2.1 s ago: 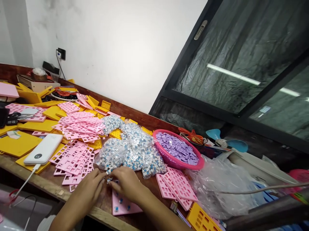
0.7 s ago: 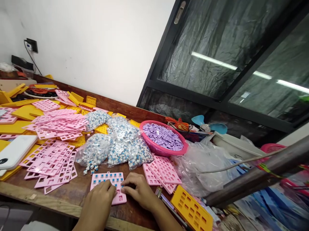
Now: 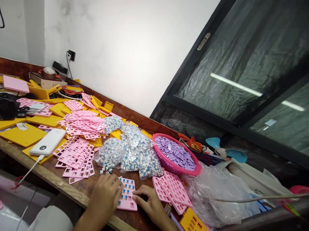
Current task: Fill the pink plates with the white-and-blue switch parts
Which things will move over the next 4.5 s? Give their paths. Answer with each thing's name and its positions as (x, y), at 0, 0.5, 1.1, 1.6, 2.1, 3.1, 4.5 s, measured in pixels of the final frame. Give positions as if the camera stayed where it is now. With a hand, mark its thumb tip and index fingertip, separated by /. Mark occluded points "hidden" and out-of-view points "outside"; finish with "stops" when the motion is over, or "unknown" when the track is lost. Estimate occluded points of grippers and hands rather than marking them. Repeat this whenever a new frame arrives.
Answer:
left hand: (120, 184)/(120, 186) (98, 172)/(101, 176) (115, 187)/(122, 187) (125, 200)/(132, 206) (123, 198)/(129, 199) (126, 198)/(133, 200) (128, 198)/(132, 204)
right hand: (134, 195)/(132, 196) (108, 176)/(106, 172) (129, 177)/(127, 176) (123, 174)/(120, 173) (126, 175)/(123, 172) (132, 209)/(130, 207) (132, 208)/(131, 206)

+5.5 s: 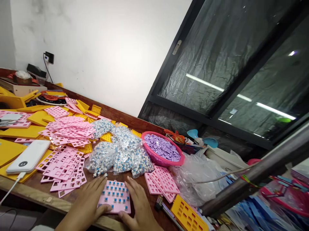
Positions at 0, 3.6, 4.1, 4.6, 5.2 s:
pink plate with square sockets: (166, 180) (165, 175) (135, 197) (130, 200) (130, 200)
open clear bag of switches: (102, 158) (102, 158) (106, 153) (107, 156) (108, 159)
right hand: (121, 213)/(125, 182) (161, 182)/(169, 173) (130, 210)/(134, 206) (114, 179)/(116, 162) (118, 164)/(117, 166)

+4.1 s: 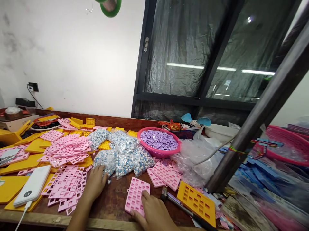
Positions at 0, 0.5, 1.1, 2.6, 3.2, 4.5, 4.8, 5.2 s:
pink plate with square sockets: (138, 196) (133, 201) (133, 201) (133, 198) (131, 195) (137, 201) (137, 202) (136, 203)
open clear bag of switches: (105, 162) (106, 165) (107, 168) (106, 171) stops
left hand: (106, 172)/(106, 167) (96, 175)/(100, 164) (98, 177)/(96, 165) (106, 201)/(109, 200) (107, 193)/(107, 195) (121, 189)/(123, 192) (121, 189)/(123, 192) (119, 190)/(122, 195)
right hand: (134, 211)/(140, 205) (115, 185)/(115, 169) (116, 170)/(116, 172) (131, 187)/(135, 181) (119, 186)/(119, 184) (126, 190)/(126, 189) stops

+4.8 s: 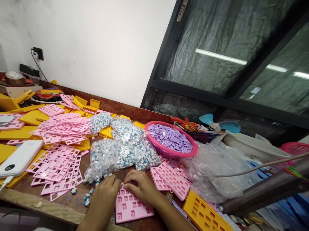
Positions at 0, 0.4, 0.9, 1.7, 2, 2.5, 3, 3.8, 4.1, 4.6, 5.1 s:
pink plate with square sockets: (134, 203) (132, 204) (133, 202) (129, 194) (129, 194) (129, 194) (128, 192) (128, 191) stops
left hand: (117, 184)/(119, 187) (115, 184)/(117, 189) (116, 184)/(118, 188) (87, 202)/(97, 193) (94, 194)/(98, 196) (109, 193)/(115, 194) (115, 185)/(118, 187) (112, 181)/(117, 182) (112, 185)/(116, 186) (89, 189)/(99, 184) (95, 188)/(105, 184)
right hand: (124, 185)/(123, 186) (123, 187)/(123, 186) (123, 185)/(122, 186) (107, 196)/(103, 191) (108, 197)/(108, 193) (130, 169)/(127, 168) (133, 174)/(128, 172) (125, 178)/(123, 177) (125, 178)/(124, 179) (122, 181)/(120, 179) (108, 221)/(99, 223)

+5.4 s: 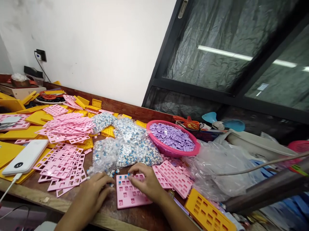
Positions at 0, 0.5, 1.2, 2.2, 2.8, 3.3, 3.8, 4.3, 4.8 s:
pink plate with square sockets: (134, 191) (134, 190) (132, 194) (131, 190) (128, 190) (128, 190) (127, 191) stops
left hand: (112, 186)/(116, 186) (121, 187)/(123, 187) (119, 189)/(122, 188) (97, 185)/(98, 187) (88, 195)/(90, 196) (86, 195)/(94, 196) (117, 199)/(123, 202) (119, 197)/(123, 198) (118, 195)/(124, 199)
right hand: (129, 177)/(128, 174) (133, 178)/(131, 176) (127, 179)/(131, 178) (127, 177)/(130, 178) (104, 198)/(100, 187) (103, 187)/(101, 184) (121, 189)/(121, 185) (121, 185)/(118, 185) (119, 184)/(115, 186)

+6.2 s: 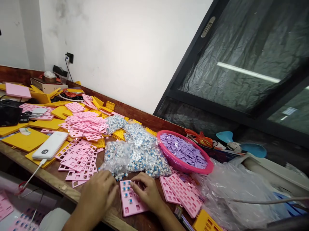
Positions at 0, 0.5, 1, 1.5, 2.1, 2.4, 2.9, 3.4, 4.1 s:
open clear bag of switches: (117, 158) (118, 154) (118, 155) (117, 154) (118, 150) (119, 158) (124, 151) (122, 153) (119, 154)
left hand: (113, 185)/(114, 187) (117, 171)/(116, 151) (109, 169)/(109, 153) (110, 170)/(108, 154) (111, 171)/(109, 154) (111, 172)/(110, 154) (112, 172)/(111, 156) (113, 172)/(112, 158) (111, 174)/(113, 169)
right hand: (131, 185)/(131, 185) (132, 182)/(132, 168) (131, 154)/(132, 149) (118, 142)/(120, 143) (124, 147)/(127, 150) (120, 151)/(125, 144) (126, 145)/(126, 142) (128, 146)/(125, 143) (124, 149)/(125, 145)

